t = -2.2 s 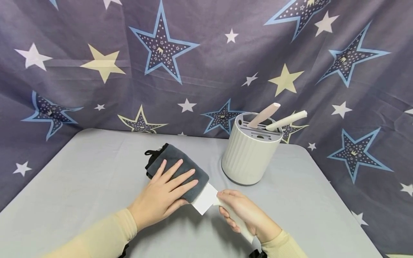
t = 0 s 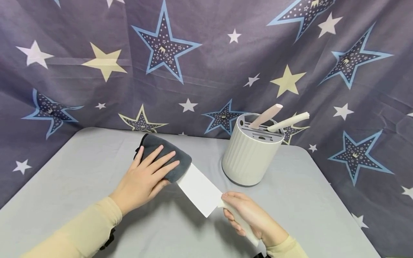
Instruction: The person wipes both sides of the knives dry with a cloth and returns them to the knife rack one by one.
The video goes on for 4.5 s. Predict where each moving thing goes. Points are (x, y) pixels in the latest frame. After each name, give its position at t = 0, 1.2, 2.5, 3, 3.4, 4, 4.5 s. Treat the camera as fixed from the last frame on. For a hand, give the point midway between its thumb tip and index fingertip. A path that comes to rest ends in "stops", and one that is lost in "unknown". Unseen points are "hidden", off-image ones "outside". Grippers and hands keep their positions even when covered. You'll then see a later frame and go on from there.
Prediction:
white cleaver knife: (206, 195) (203, 192) (207, 198) (205, 191) (210, 186) (209, 182) (199, 193)
dark gray folded cloth: (164, 157) hidden (183, 175) (182, 167) (173, 174) (168, 173) (165, 180)
right hand: (215, 201) (212, 199) (210, 196) (211, 198) (215, 195) (215, 191) (207, 200)

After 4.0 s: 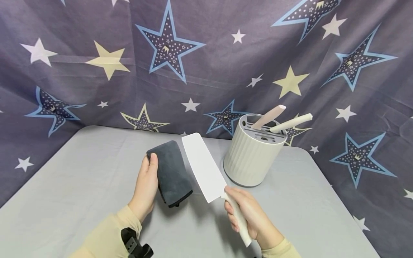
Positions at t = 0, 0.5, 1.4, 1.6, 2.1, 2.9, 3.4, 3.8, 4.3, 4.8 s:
white cleaver knife: (212, 182) (202, 192) (202, 194) (201, 192) (200, 187) (199, 180) (201, 175) (204, 170) (206, 170) (202, 176)
dark gray folded cloth: (170, 173) (167, 180) (172, 183) (174, 185) (181, 189) (188, 197) (191, 201) (192, 204) stops
left hand: (152, 150) (151, 151) (160, 153) (161, 153) (165, 156) (175, 166) (180, 171) (186, 176) (183, 172) (179, 170)
right hand: (217, 192) (209, 200) (208, 201) (207, 200) (207, 194) (205, 187) (206, 183) (209, 178) (211, 177) (209, 183)

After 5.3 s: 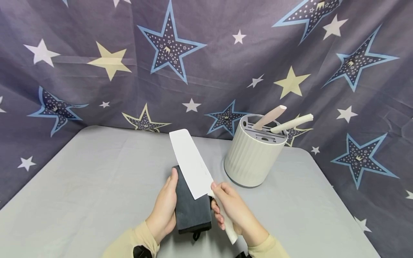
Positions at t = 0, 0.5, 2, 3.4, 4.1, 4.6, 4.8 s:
white cleaver knife: (201, 183) (201, 187) (206, 204) (207, 191) (208, 184) (210, 180) (211, 178)
dark gray folded cloth: (191, 201) (188, 199) (167, 183) (184, 193) (194, 201) (200, 205) (200, 207)
left hand: (171, 167) (174, 164) (156, 156) (163, 160) (173, 166) (180, 171) (184, 172)
right hand: (208, 188) (208, 194) (214, 208) (214, 200) (214, 193) (215, 189) (216, 188)

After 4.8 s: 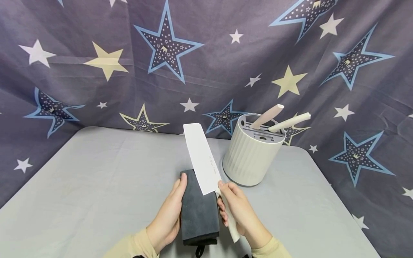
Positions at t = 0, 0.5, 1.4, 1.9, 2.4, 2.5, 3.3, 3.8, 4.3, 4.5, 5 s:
white cleaver knife: (209, 178) (211, 175) (232, 157) (255, 140) (287, 134) (294, 134) (315, 127) (318, 124) (305, 120) (298, 122) (285, 126)
dark gray folded cloth: (199, 207) (200, 215) (183, 210) (170, 200) (168, 194) (166, 194) (161, 195) (160, 195) (160, 195) (158, 196) (157, 199)
left hand: (182, 172) (187, 179) (179, 178) (167, 172) (167, 171) (166, 171) (160, 169) (159, 173) (155, 172) (154, 173) (149, 175)
right hand: (215, 187) (218, 184) (234, 172) (265, 154) (302, 143) (309, 142) (332, 125) (328, 120) (311, 115) (303, 116) (289, 121)

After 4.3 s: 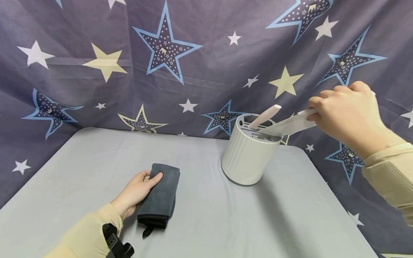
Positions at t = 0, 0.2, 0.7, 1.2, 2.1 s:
white cleaver knife: (302, 120) (295, 122) (282, 126) (272, 128) (262, 133)
left hand: (155, 173) (154, 173) (149, 176) (147, 178) (147, 180)
right hand: (307, 115) (300, 116) (286, 121) (274, 121) (265, 126)

